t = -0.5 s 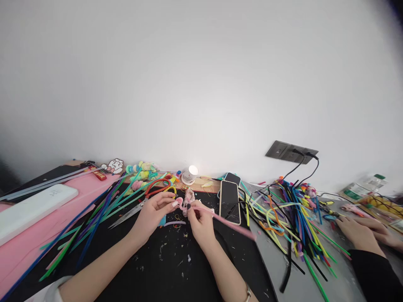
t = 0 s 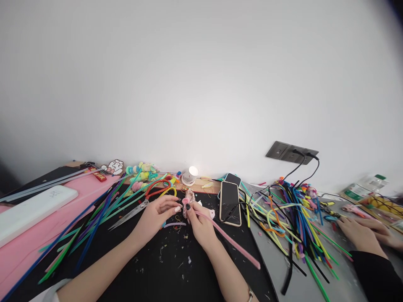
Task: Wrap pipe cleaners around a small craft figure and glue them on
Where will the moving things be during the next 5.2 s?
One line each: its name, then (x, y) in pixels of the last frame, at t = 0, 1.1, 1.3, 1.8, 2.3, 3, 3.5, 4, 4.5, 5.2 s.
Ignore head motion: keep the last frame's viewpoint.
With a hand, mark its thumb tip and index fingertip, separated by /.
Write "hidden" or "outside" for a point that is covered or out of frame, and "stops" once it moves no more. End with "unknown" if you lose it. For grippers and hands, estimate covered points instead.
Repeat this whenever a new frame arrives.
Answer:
long pink pipe cleaner: (225, 235) (233, 237) (233, 235) (218, 226) (182, 177) (164, 172) (132, 175) (152, 171) stops
left hand: (180, 208)/(178, 200) (166, 197)/(168, 194) (170, 199)/(172, 195) (180, 211)/(184, 214) (179, 206)/(180, 203) (169, 195)/(168, 191) (163, 196)/(165, 191) stops
right hand: (188, 205)/(188, 218) (196, 202)/(198, 214) (196, 203)/(197, 215) (190, 208)/(191, 220) (197, 203)/(193, 209) (198, 209)/(197, 200) (189, 208)/(185, 201) (187, 209)/(183, 207) (188, 209)/(185, 212) (186, 210)/(182, 205)

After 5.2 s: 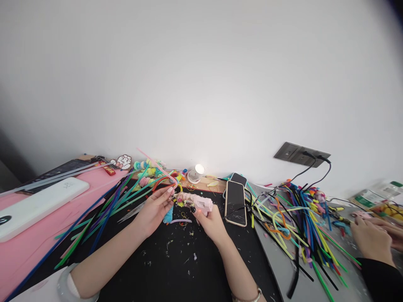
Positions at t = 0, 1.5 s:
long pink pipe cleaner: (160, 168) (190, 178)
left hand: (173, 191)/(171, 188) (192, 217)/(190, 215)
right hand: (192, 208)/(189, 203) (194, 206)/(195, 211)

